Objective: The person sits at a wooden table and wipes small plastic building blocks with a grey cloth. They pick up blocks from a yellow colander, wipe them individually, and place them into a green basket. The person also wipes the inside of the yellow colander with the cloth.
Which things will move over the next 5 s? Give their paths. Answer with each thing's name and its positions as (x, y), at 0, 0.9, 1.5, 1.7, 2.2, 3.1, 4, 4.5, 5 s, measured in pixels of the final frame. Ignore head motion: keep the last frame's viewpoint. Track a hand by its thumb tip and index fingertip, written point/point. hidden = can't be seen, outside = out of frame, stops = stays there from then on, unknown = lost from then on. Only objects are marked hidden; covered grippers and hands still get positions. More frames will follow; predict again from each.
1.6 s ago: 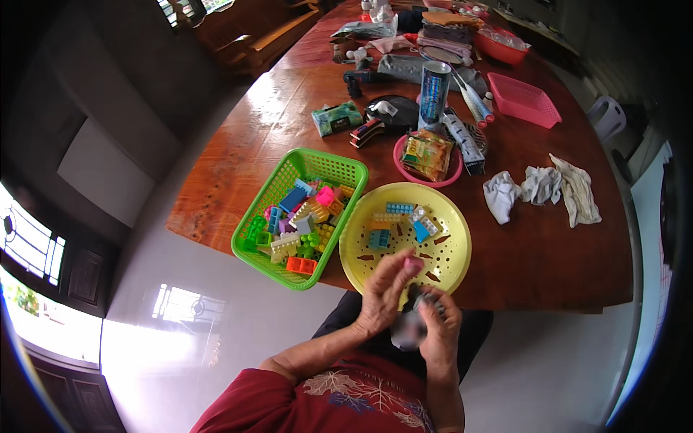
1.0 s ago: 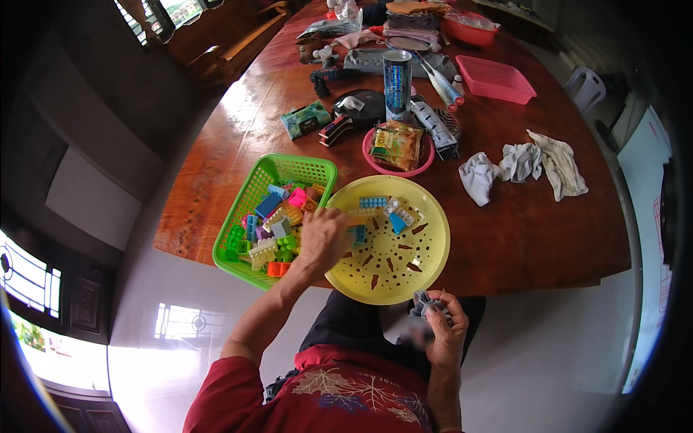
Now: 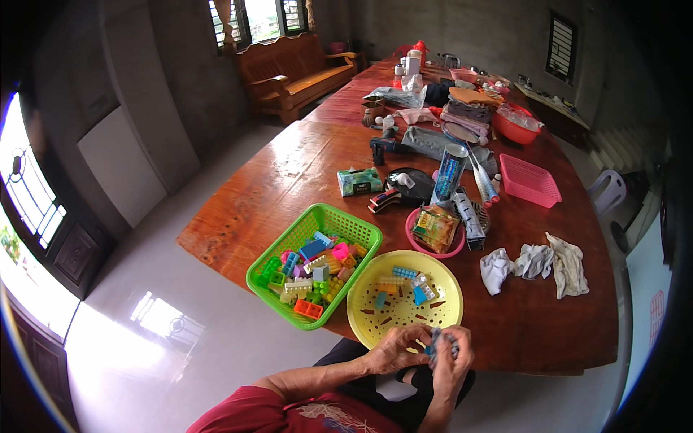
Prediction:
grey cloth: (442, 346) (449, 349) (439, 365) (439, 366) (433, 362) (428, 366) (417, 377) (435, 363) (434, 369)
left hand: (431, 361)/(432, 349) (426, 356)/(435, 341) (418, 364)/(423, 349) (418, 370)/(425, 356) (412, 353)/(419, 348) (417, 345)/(419, 345) (417, 351)/(424, 340) (415, 356)/(422, 343) (419, 363)/(423, 351)
right hand: (442, 339)/(445, 334) (449, 341)/(452, 336) (433, 360)/(436, 351) (435, 356)/(441, 347) (438, 350)/(445, 340) (425, 363)/(439, 352) (421, 366)/(429, 358) (437, 352)/(443, 346) (434, 361)/(443, 355)

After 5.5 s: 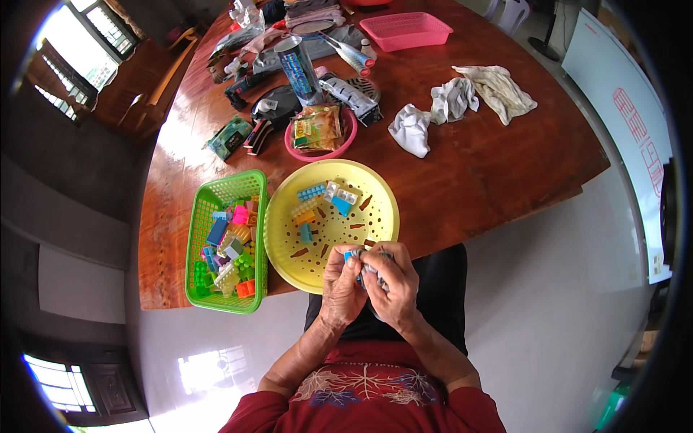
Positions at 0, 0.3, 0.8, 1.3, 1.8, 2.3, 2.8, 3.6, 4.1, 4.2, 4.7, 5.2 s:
grey cloth: (377, 275) (369, 305) (367, 301) (374, 289) (372, 295) (374, 300) (372, 290) (361, 285) (363, 269) (365, 280) (374, 293) (393, 290)
light blue block: (352, 261) (355, 270) (351, 272) (356, 273) (360, 271) (357, 265) (356, 264) (351, 258) (353, 260) (357, 263) (274, 267) (210, 267)
left hand: (351, 256)/(357, 249) (338, 250)/(361, 254) (345, 251)/(353, 257) (351, 253)/(356, 263) (352, 248)/(360, 257) (345, 243)/(355, 252) (340, 242)/(353, 247) (336, 242)/(348, 246) (342, 242)/(355, 248) (345, 246)/(354, 251) (290, 240)/(295, 244) (289, 234)/(281, 222)
right hand: (368, 268)/(366, 254) (366, 302)/(360, 289) (364, 304)/(353, 289) (372, 295)/(362, 273) (371, 301)/(361, 276) (370, 295)/(361, 277) (365, 295)/(355, 274) (356, 290)/(360, 267) (363, 280)/(360, 260) (364, 292)/(355, 277) (379, 290)/(373, 277) (395, 288)/(393, 274)

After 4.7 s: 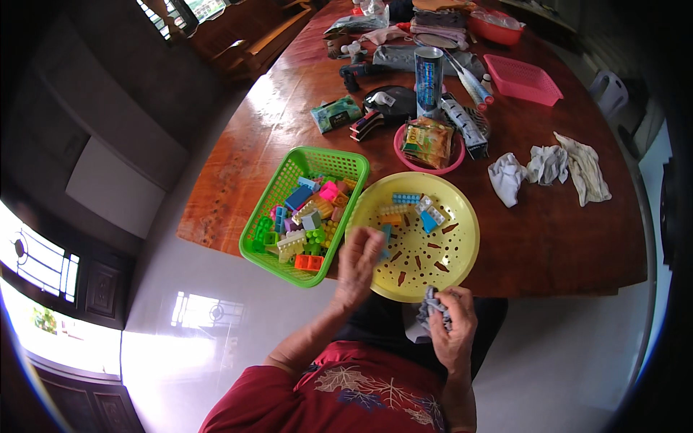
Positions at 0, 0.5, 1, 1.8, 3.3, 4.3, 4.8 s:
grey cloth: (431, 312) (447, 315) (450, 313) (442, 311) (440, 312) (444, 325) (440, 306)
light blue block: (351, 255) (282, 230) stops
light blue block: (386, 235) (386, 235) (386, 234) (434, 297) (431, 291) (432, 299) (431, 301)
left hand: (375, 235)/(377, 240) (369, 228)/(367, 214) (386, 246)/(386, 222) (425, 307)/(444, 285) (423, 308)/(432, 279) (424, 318)/(433, 287) (425, 318)/(435, 272)
right hand: (435, 310)/(437, 297) (449, 314)/(454, 301) (453, 310)/(456, 299) (441, 292)/(444, 286) (430, 318)/(436, 297) (447, 321)/(445, 308) (434, 312)/(435, 296)

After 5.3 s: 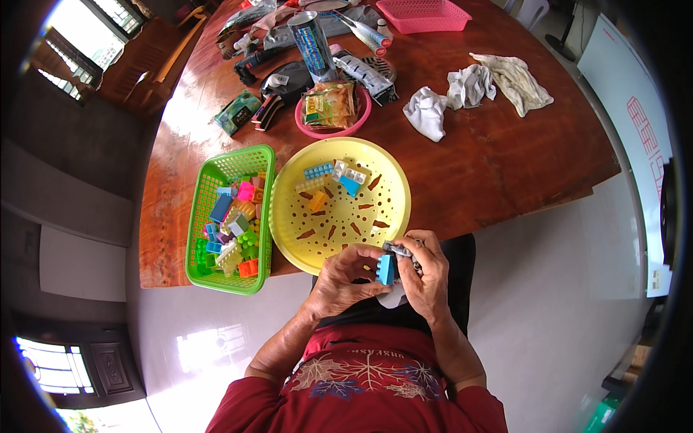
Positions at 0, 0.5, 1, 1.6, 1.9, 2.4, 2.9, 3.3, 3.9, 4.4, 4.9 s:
grey cloth: (401, 266) (396, 262) (387, 246) (395, 273) (382, 260) (388, 260) (400, 256) (389, 274) (375, 264) (383, 258) (374, 258)
light blue block: (386, 270) (383, 249) (375, 236) (368, 243) (368, 244) (371, 239) (383, 250) (375, 256) (362, 233) (367, 239) (360, 229)
left hand: (385, 289)/(381, 254) (385, 259)/(384, 238) (368, 237)/(378, 227) (358, 241)/(373, 228) (356, 241)/(367, 226) (365, 252)/(374, 228) (375, 263)/(377, 236) (367, 265)/(379, 244) (352, 238)/(359, 221) (359, 247)/(368, 227) (353, 240)/(360, 219)
right hand: (402, 256)/(397, 241) (395, 252)/(391, 236) (381, 248)/(391, 221) (392, 273)/(392, 252) (378, 265)/(385, 239) (385, 262)/(381, 250) (390, 250)/(391, 236) (384, 275)/(382, 268) (361, 272)/(360, 250) (379, 258)/(379, 241) (364, 260)/(367, 237)

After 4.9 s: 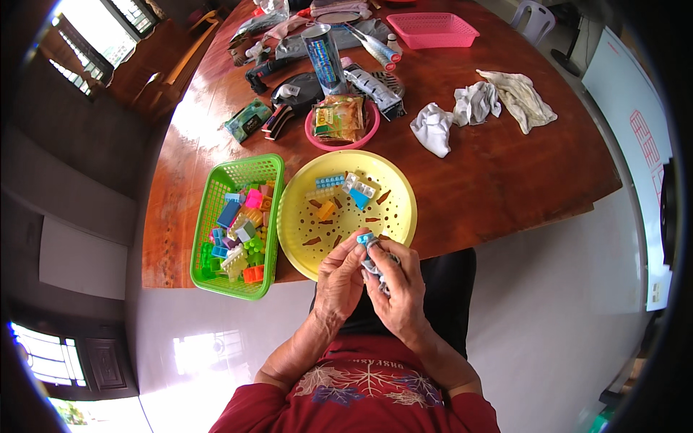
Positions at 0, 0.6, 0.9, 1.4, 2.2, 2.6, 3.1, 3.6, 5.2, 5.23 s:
grey cloth: (379, 268) (377, 271) (373, 289) (399, 285) (393, 275) (396, 249) (391, 271) (393, 271) (377, 286) (379, 289)
light blue block: (366, 240) (373, 243) (310, 228) (240, 246) stops
orange-yellow block: (326, 210) (326, 210) (326, 210) (326, 210) (367, 233) (386, 255) (375, 238) (372, 255) (366, 249) (368, 251)
left hand: (359, 251)/(366, 231) (365, 252)/(374, 234) (307, 237)/(301, 221) (286, 222)/(278, 207) (357, 235)/(364, 221) (379, 260)/(386, 243) (368, 251)/(369, 232) (372, 263)/(377, 240) (356, 246)/(367, 242) (356, 245)/(367, 240)
right hand: (369, 270)/(373, 248) (377, 273)/(371, 253) (379, 291)/(366, 277) (402, 287)/(394, 273) (393, 275)/(391, 258) (391, 248)/(390, 230) (390, 259)/(390, 244) (387, 266)/(384, 252) (381, 284)/(371, 266) (383, 284)/(374, 267)

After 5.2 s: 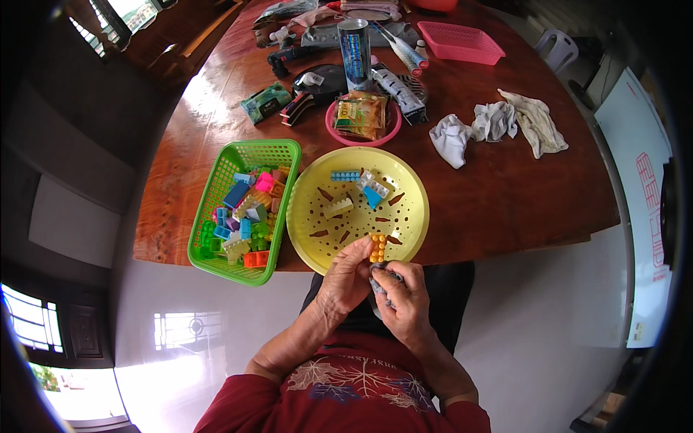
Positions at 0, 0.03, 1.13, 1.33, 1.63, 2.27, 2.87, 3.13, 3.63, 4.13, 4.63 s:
grey cloth: (382, 286) (385, 288) (377, 274) (395, 267) (379, 272) (394, 263) (391, 276) (386, 274) (383, 289) (410, 284) (417, 281)
orange-yellow block: (377, 248) (379, 249) (371, 244) (373, 244) (374, 239) (379, 251) (375, 246) (377, 243) (370, 242) (219, 203) (218, 222)
left hand: (367, 243)/(378, 240) (367, 243)/(378, 239) (357, 240)/(373, 234) (358, 238)/(380, 233) (355, 238)/(375, 230) (366, 247)/(379, 242) (367, 247)/(376, 238) (368, 249)/(374, 236) (366, 250)/(364, 235) (263, 206)/(249, 188) (354, 206)/(356, 191)
right hand: (386, 284)/(380, 265) (388, 284)/(383, 266) (377, 283)/(372, 264) (396, 273)/(396, 251) (373, 277)/(372, 257) (384, 268)/(387, 246) (386, 276)/(390, 254) (380, 273)/(382, 254) (380, 279)/(381, 266) (412, 281)/(413, 271) (418, 277)/(421, 265)

